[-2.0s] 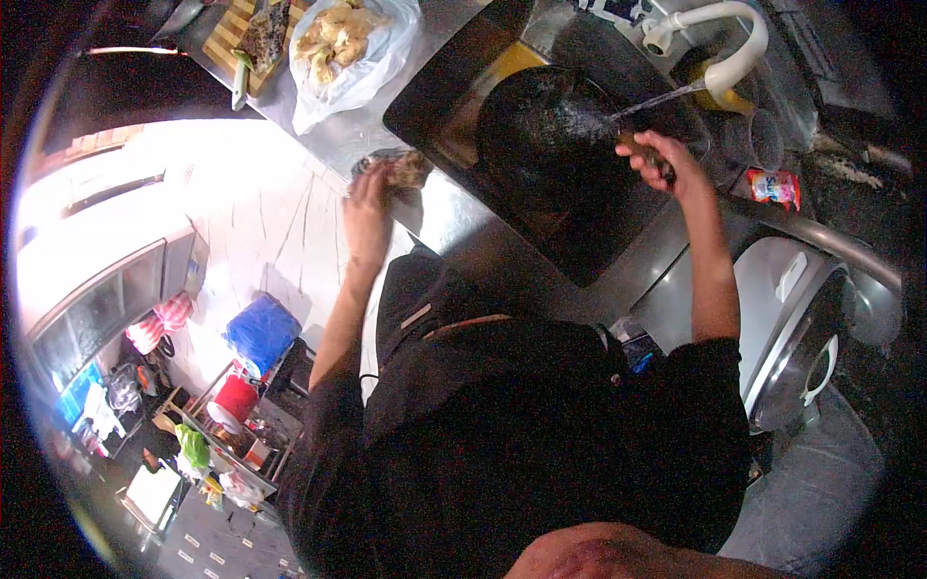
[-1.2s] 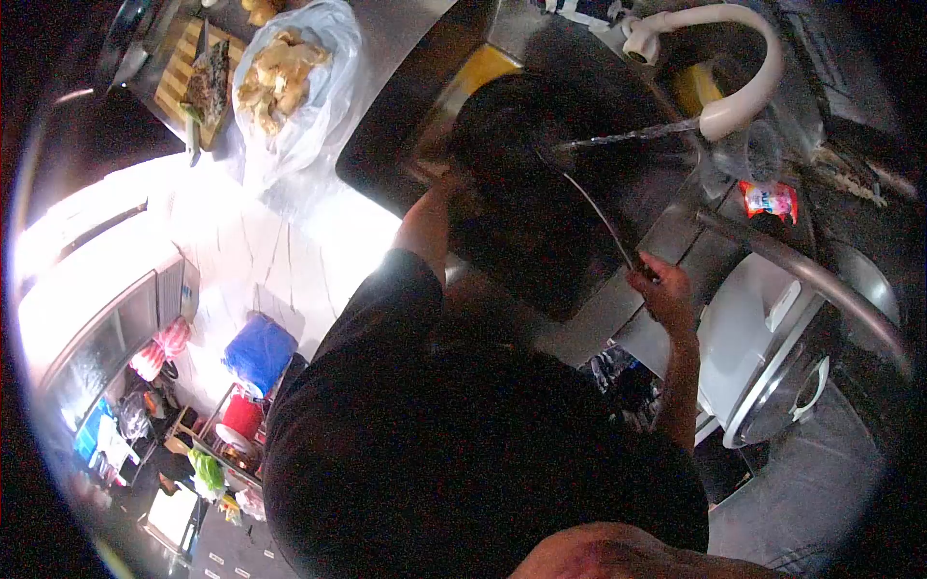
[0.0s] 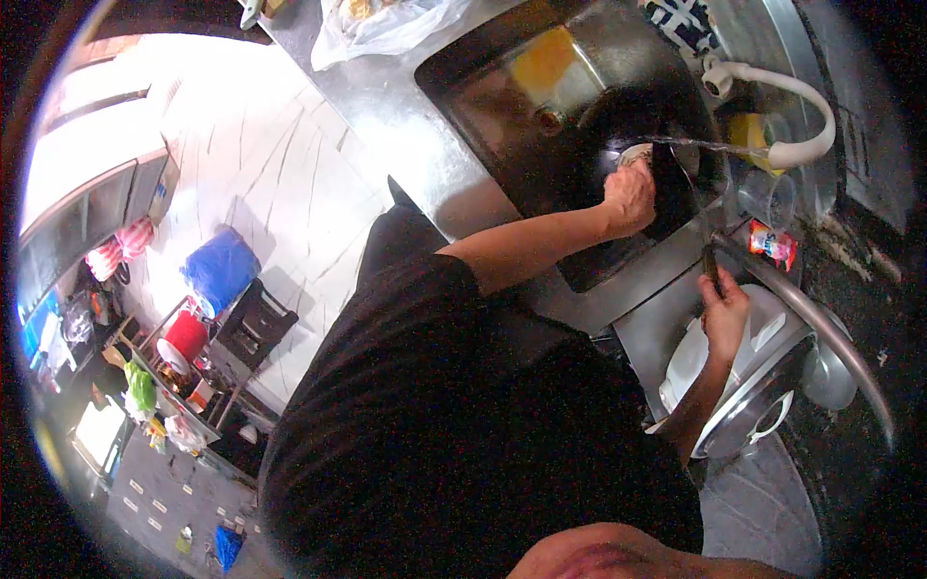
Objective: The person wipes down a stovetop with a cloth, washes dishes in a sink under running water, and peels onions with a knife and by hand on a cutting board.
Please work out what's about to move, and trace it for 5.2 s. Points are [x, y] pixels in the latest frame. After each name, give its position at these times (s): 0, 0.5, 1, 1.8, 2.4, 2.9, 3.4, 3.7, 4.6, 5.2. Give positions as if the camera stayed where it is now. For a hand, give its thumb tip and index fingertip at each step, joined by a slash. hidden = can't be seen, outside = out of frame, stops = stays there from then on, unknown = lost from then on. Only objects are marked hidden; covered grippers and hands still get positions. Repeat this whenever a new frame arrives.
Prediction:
metal spatula with dark handle: [701, 210] [681, 208] [626, 240] [621, 245] [625, 257] [626, 263] [633, 195] [611, 196] [565, 169] [553, 178]
black wok: [637, 166] [601, 140] [598, 136] [586, 129] stops
stained brown patterned cloth: hidden [488, 122] [508, 74] outside stops
white bowl: hidden hidden hidden outside [598, 86] [563, 144] [586, 150] stops
clear plastic cup: [768, 195] [768, 195] [768, 195] [768, 195] [768, 195] [768, 195] [768, 195] [768, 195] [773, 197] [639, 123]
left hand: [642, 198]/[634, 171] [521, 136]/[513, 119] [522, 132]/[523, 104] outside [560, 84]/[557, 77] [536, 148]/[532, 147] [600, 143]/[609, 132] [624, 150]/[623, 143] [606, 146]/[606, 151] [588, 168]/[596, 149]
right hand: [706, 276]/[710, 266] [686, 272]/[695, 259] [633, 280]/[639, 274] [626, 295]/[632, 290] [638, 325]/[638, 319] [634, 329]/[638, 318] [609, 252]/[630, 244] [583, 251]/[612, 239] [784, 199]/[793, 203] [657, 146]/[654, 141]

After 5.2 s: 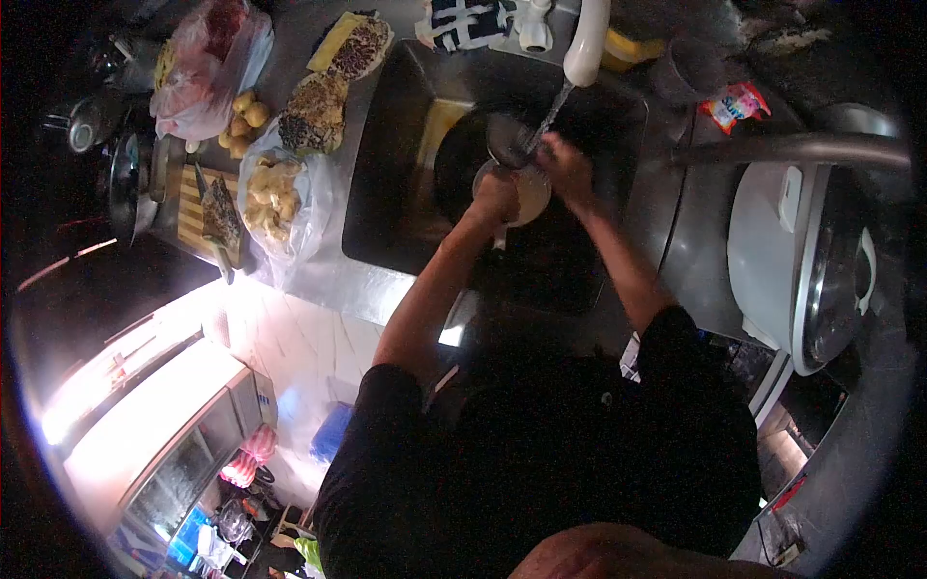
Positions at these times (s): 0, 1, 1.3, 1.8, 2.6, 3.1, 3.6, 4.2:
metal spatula with dark handle: [500, 239] [493, 249] [492, 246] [483, 248] [501, 220] [490, 230] [494, 225] [495, 219]
clear plastic cup: [516, 140] [526, 162] [538, 160] [528, 139] [582, 131] [639, 101] [694, 75] [694, 75]
yellow sponge: [630, 48] [630, 48] [630, 48] [630, 48] [630, 48] [621, 47] [560, 129] [501, 157]
left hand: [518, 208]/[515, 186] [519, 193]/[527, 194] [517, 211]/[516, 200] [516, 187]/[512, 185] [529, 171]/[535, 169] [515, 177]/[521, 174] [500, 200]/[511, 201] [519, 191]/[510, 178]
right hand: [535, 150]/[541, 141] [524, 156]/[518, 135] [558, 134]/[553, 118] [548, 130]/[543, 113] [599, 131]/[600, 110] [605, 30]/[605, 10] [553, 125]/[553, 108] [503, 161]/[507, 151]

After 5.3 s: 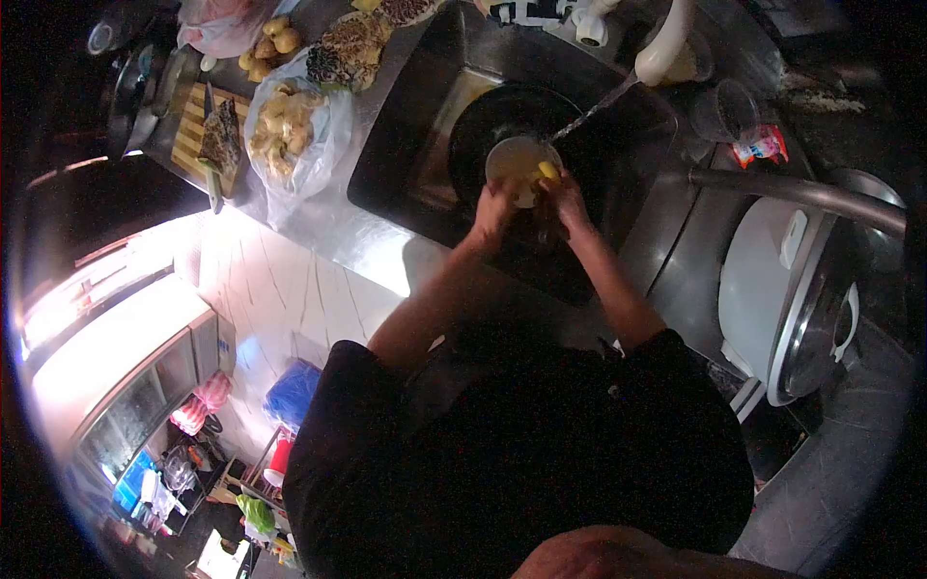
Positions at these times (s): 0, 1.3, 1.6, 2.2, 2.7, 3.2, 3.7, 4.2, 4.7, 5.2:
metal spatula with dark handle: [521, 200] [554, 139] [568, 128] [571, 116] [595, 165] [607, 189] [596, 182] [590, 182] [580, 105] [585, 110]
yellow sponge: [547, 174] [688, 116] [685, 96] [676, 58] stops
left hand: [523, 184]/[519, 175] [552, 120]/[559, 123] [560, 112]/[567, 110] [539, 94]/[558, 94] [536, 131]/[544, 128] [549, 106]/[553, 116] [545, 111]/[549, 111] [551, 117]/[544, 113] [564, 108]/[568, 112] [590, 131]/[588, 103]
right hand: [537, 179]/[546, 171] [683, 129]/[704, 103] [661, 47]/[675, 38] [562, 92]/[565, 111] [642, 195]/[631, 189] [659, 258]/[653, 222] [636, 268]/[641, 233] [633, 254]/[635, 218] [579, 113]/[582, 93] [610, 105]/[603, 80]

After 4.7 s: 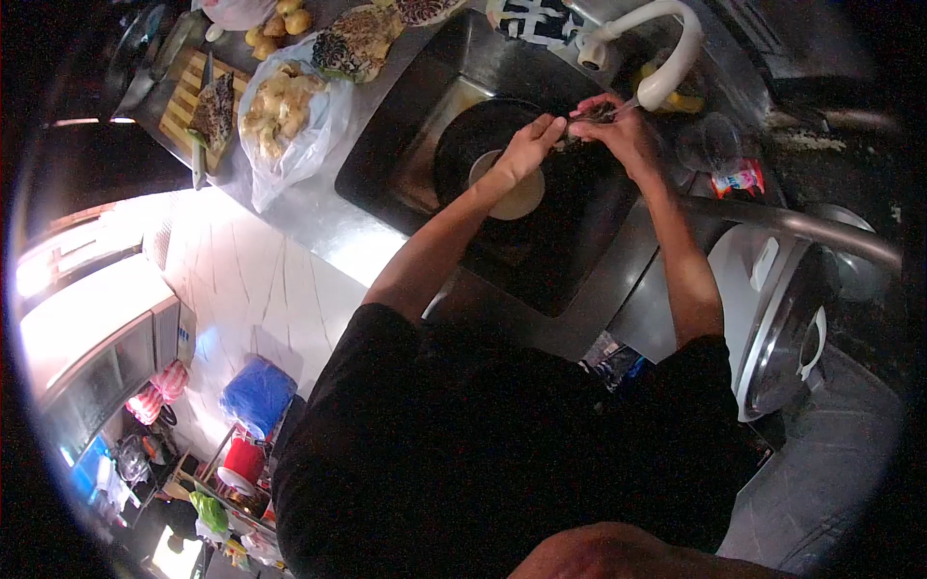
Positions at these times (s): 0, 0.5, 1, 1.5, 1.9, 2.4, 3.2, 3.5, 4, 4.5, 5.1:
metal spatula with dark handle: [577, 123] [581, 128] [584, 125] [543, 163] [536, 226] [557, 212] [469, 229] [438, 206] hidden hidden hidden
mottled brown folded rag: [214, 110] [214, 110] [214, 110] [214, 110] [214, 110] [214, 110] [202, 101] [124, 116] [156, 110] [142, 115] [149, 109]
left hand: [560, 124]/[562, 128] [583, 148]/[583, 122] [585, 141]/[592, 120] [537, 177]/[547, 151] [526, 292]/[550, 270] [357, 226]/[368, 192] [187, 110]/[187, 105] [120, 132]/[118, 127] [157, 113]/[156, 99] [138, 111]/[141, 96] [153, 112]/[153, 97]
right hand: [576, 130]/[581, 111] [607, 125]/[604, 101] [581, 55]/[593, 57] [562, 134]/[547, 156] [558, 234]/[554, 233] [541, 265]/[546, 260] [436, 264]/[458, 267] [399, 236]/[418, 229] unknown

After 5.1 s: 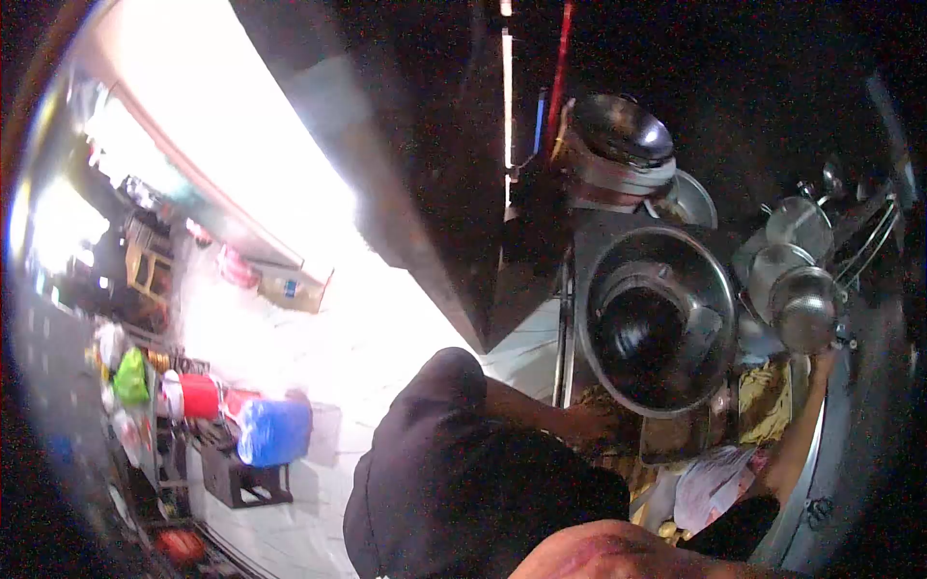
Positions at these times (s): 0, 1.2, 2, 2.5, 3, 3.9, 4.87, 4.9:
mottled brown folded rag: [601, 410] outside outside stops
left hand: [602, 444]/[621, 437] outside [635, 574]/[647, 566] [653, 572]/[657, 565] outside/[652, 576] [625, 575]/[638, 575] [622, 557]/[631, 554] [626, 555]/[634, 552]
right hand: [815, 360]/[817, 358] outside outside outside outside outside outside outside

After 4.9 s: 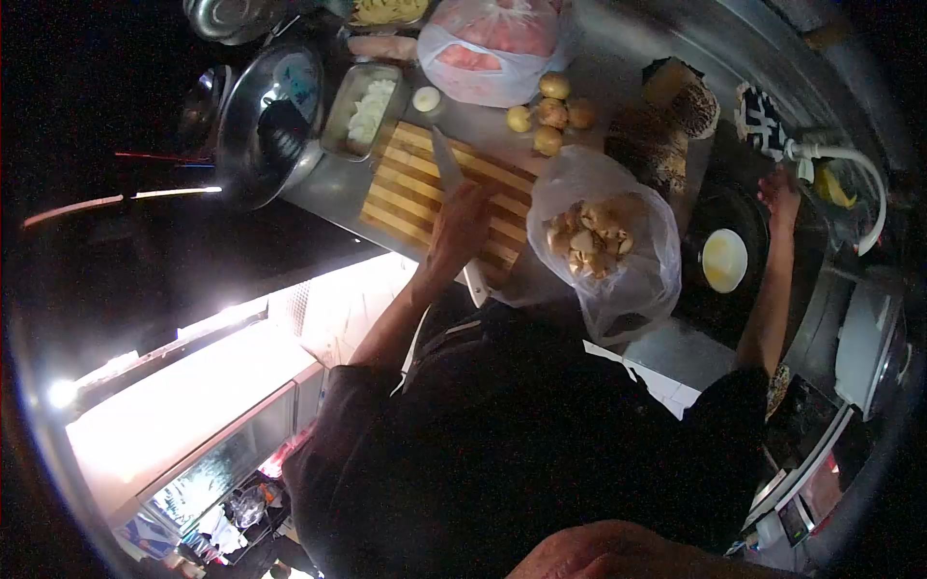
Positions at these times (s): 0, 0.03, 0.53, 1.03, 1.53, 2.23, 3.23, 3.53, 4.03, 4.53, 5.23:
white-handled kitchen knife: [459, 210] [459, 210] [466, 217] [474, 224] [504, 233] [481, 219] [483, 195] [479, 210] [476, 224] [544, 247] [603, 279]
small yellow onion: [547, 140] [547, 140] [547, 140] [548, 117] [458, 205] [450, 205] [454, 205] [454, 205] [450, 210] [473, 220] [583, 244]
left hand: [482, 205]/[490, 191] [477, 201]/[485, 187] [452, 140]/[459, 124] [542, 149]/[550, 133] [448, 221]/[459, 198] [446, 221]/[449, 195] [452, 220]/[450, 197] [452, 222]/[450, 199] [442, 224]/[451, 202] [446, 232]/[472, 211] [572, 261]/[590, 240]
right hand: [781, 169]/[776, 166] [775, 172]/[771, 168] [458, 263]/[472, 233] [453, 289]/[464, 262] [471, 287]/[488, 282] [446, 273]/[458, 277] [449, 243]/[461, 241] [445, 253]/[460, 246] [447, 265]/[466, 260] [493, 273]/[509, 259] [584, 312]/[579, 300]

